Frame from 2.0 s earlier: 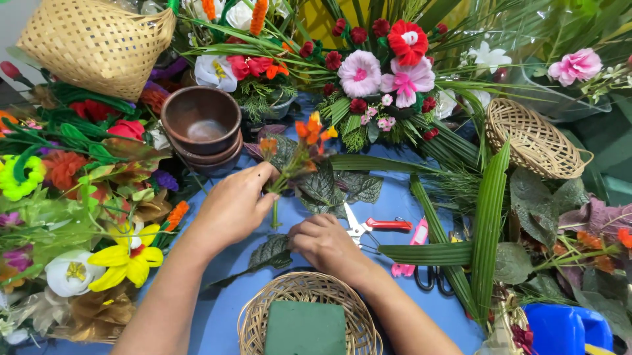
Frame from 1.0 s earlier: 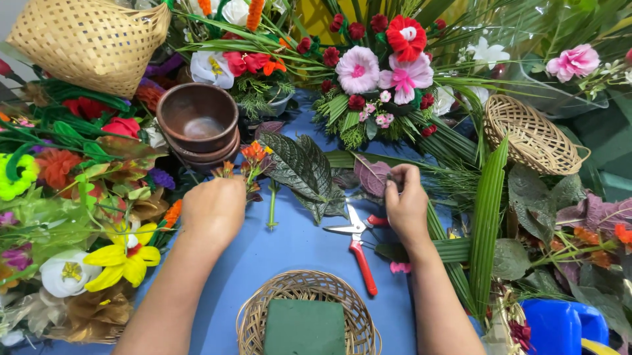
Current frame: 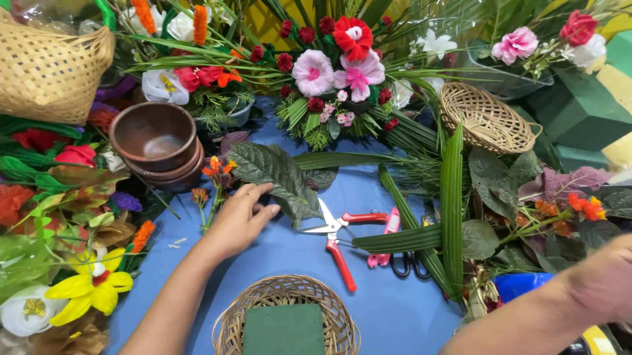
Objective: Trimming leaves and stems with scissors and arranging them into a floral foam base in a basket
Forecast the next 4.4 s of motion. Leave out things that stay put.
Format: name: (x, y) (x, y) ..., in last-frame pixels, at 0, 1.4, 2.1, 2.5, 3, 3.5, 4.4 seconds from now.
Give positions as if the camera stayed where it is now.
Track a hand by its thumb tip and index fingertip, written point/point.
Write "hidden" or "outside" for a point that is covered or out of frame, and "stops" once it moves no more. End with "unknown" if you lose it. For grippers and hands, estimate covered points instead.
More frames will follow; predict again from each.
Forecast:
large dark green veined leaf: (269, 174) (258, 162) (258, 174) (258, 174) (258, 174) (258, 174) (265, 193)
green leaf with purple underside: (319, 177) (327, 156) (311, 184) (339, 153) (306, 177) (309, 179) (287, 176)
small gray-green leaf: hidden hidden (357, 193) (331, 178) stops
left hand: (277, 209)/(274, 186) (250, 186)/(246, 164) (294, 230)/(303, 212) (296, 225)/(298, 201) (280, 206)/(290, 190) (300, 229)/(304, 211) (257, 213)/(253, 180)
right hand: outside (354, 172)/(356, 165) (319, 203)/(309, 187) (349, 173)/(344, 149) (330, 234)/(346, 210) (336, 217)/(339, 195) (302, 206)/(294, 178)

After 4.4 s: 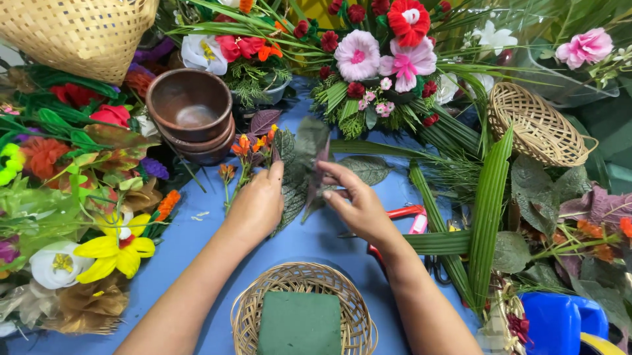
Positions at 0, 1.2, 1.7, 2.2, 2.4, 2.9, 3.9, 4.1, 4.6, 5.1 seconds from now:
leafy stem with orange flowers: (583, 242) (583, 242) (583, 242) (583, 242) (583, 242) (583, 242) (583, 242) (583, 242) (583, 242) (622, 214)
large dark green veined leaf: (288, 177) (289, 158) (289, 158) (295, 157) (296, 169) (295, 173) (301, 180) stops
green leaf with purple underside: (314, 163) (314, 165) (318, 166) (315, 166) (319, 175) (324, 180) (315, 173) stops
small gray-green leaf: (365, 170) (354, 158) (357, 166) (332, 165) (332, 165) (331, 162) (328, 167) stops
left hand: (278, 197)/(277, 162) (313, 215)/(324, 184) (309, 196)/(308, 176) (306, 191)/(312, 176) (303, 180)/(311, 165) (290, 190)/(286, 189) (291, 184)/(288, 158) (294, 201)/(296, 169) (295, 207)/(298, 176) (297, 211)/(302, 178)
right hand: (325, 195)/(320, 166) (372, 187)/(366, 170) (366, 176)/(358, 164) (335, 193)/(328, 176) (337, 190)/(333, 176) (334, 191)/(333, 180) (376, 192)/(373, 164) (510, 173)/(514, 158) (541, 200)/(554, 208) (588, 216)/(595, 201)

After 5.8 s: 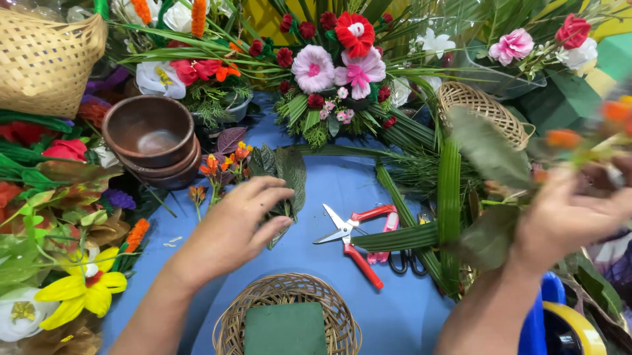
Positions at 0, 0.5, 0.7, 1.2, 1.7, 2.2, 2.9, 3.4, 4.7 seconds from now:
red-handled pruning shears: (352, 232) (352, 232) (352, 232) (352, 232) (329, 222) (328, 213) (304, 205) (299, 207) (296, 221)
leafy stem with orange flowers: (563, 163) (315, 183) (297, 184) (269, 159) (258, 153) (261, 158) (261, 156) (262, 156) (231, 147)
rounded green veined leaf: hidden (337, 278) (332, 273) (297, 232) (281, 225) (276, 226) (294, 231) (291, 238) (263, 224)
long green veined leaf: (489, 242) (271, 243) (266, 225) (228, 209) (214, 212) (219, 213) (223, 218) (224, 219) (176, 203)
left hand: (289, 221)/(292, 194) (319, 212)/(322, 198) (315, 202)/(315, 195) (285, 176)/(285, 169) (236, 182)/(253, 162) (240, 180)/(253, 160) (262, 181)/(267, 163) (271, 181)/(272, 163) (251, 161)/(259, 147)
right hand: (572, 166)/(620, 159) (331, 189)/(343, 170) (319, 194)/(323, 173) (356, 242)/(359, 198) (337, 230)/(347, 204) (335, 227)/(337, 196) (313, 220)/(304, 200) (296, 212)/(295, 204) (316, 238)/(313, 234)

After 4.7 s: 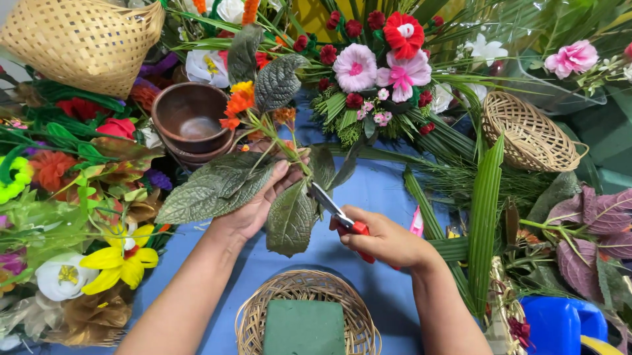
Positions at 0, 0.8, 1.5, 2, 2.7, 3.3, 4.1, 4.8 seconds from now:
red-handled pruning shears: (346, 221) (345, 219) (344, 218) (348, 221) (341, 219) (337, 216) (363, 202) (361, 204)
leafy stem with orange flowers: (276, 140) (288, 146) (294, 142) (301, 144) (318, 155) (315, 150) (309, 157) (300, 155)
rounded green veined leaf: (291, 219) (291, 227) (296, 253) stops
long green veined leaf: (212, 189) (228, 190) (233, 197) (229, 198) (250, 209) (276, 175) (232, 204) (232, 204)
left hand: (287, 155)/(295, 142) (300, 169)/(303, 155) (306, 178)/(306, 148) (310, 177)/(314, 154) (328, 190)/(325, 167) (314, 195)/(305, 162) (304, 184)/(310, 170) (304, 192)/(316, 177)
right hand: (343, 239)/(340, 234) (340, 235)/(337, 229) (337, 234)/(333, 227) (339, 238)/(339, 236) (339, 236)/(335, 232) (335, 230)/(334, 231) (351, 217)/(347, 208) (354, 214)/(343, 212)

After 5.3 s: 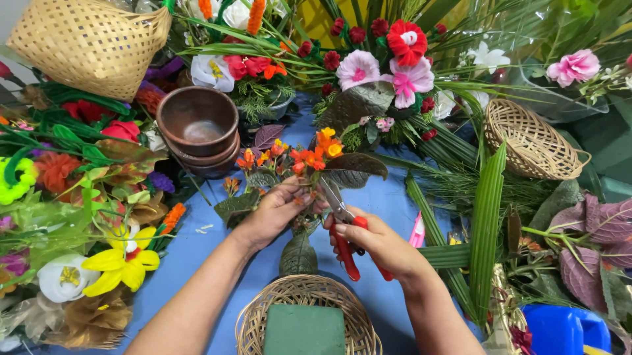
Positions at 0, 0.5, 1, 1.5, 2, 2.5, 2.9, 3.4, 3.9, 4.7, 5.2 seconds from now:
red-handled pruning shears: (344, 219) (342, 218) (341, 217) (334, 214) (331, 214) (334, 210) (336, 219) (337, 215) (338, 215) (370, 215) (370, 217)
leafy stem with orange flowers: (314, 170) (317, 167) (325, 165) (323, 160) (322, 159) (307, 147) (320, 153) (324, 154) (318, 153) (285, 152) (284, 149)
left hand: (315, 199)/(323, 192) (317, 201)/(325, 202) (308, 196)/(321, 191) (309, 194)/(318, 184) (309, 195)/(320, 185) (303, 181)/(312, 167) (304, 183)/(308, 168) (310, 187)/(314, 175) (306, 186)/(311, 174) (278, 182)/(271, 171) (279, 181)/(281, 160)
right hand: (336, 229)/(330, 229) (332, 225)/(327, 227) (335, 220)/(329, 228) (323, 217)/(314, 223) (319, 218)/(313, 223) (324, 214)/(318, 219) (326, 233)/(318, 231) (327, 223)/(324, 230) (331, 221)/(330, 228) (349, 211)/(381, 209) (333, 175)/(337, 150)

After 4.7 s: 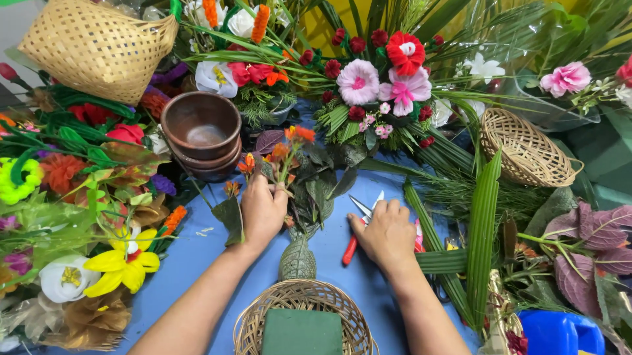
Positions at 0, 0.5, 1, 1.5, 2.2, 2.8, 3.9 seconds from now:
leafy stem with orange flowers: (287, 158) (288, 155) (282, 165) (284, 162) (285, 175) stops
long green veined leaf: (229, 219) (229, 219) (229, 219) (229, 219) (241, 260) (229, 258) (294, 217)
dark green and purple leaves: (348, 158) (348, 158) (361, 181) (327, 183) (392, 181) (446, 178) (366, 209)
left hand: (279, 187)/(272, 177) (280, 186)/(282, 165) (287, 190)/(288, 178) (307, 198)/(311, 189) (261, 229)/(237, 210) (236, 215)/(237, 204) (276, 183)/(281, 163)
right hand: (349, 217)/(380, 215) (333, 181)/(337, 157) (371, 176)/(370, 165) (319, 192)/(324, 186) (401, 166)/(397, 167) (462, 168)/(478, 152) (384, 203)/(386, 182)

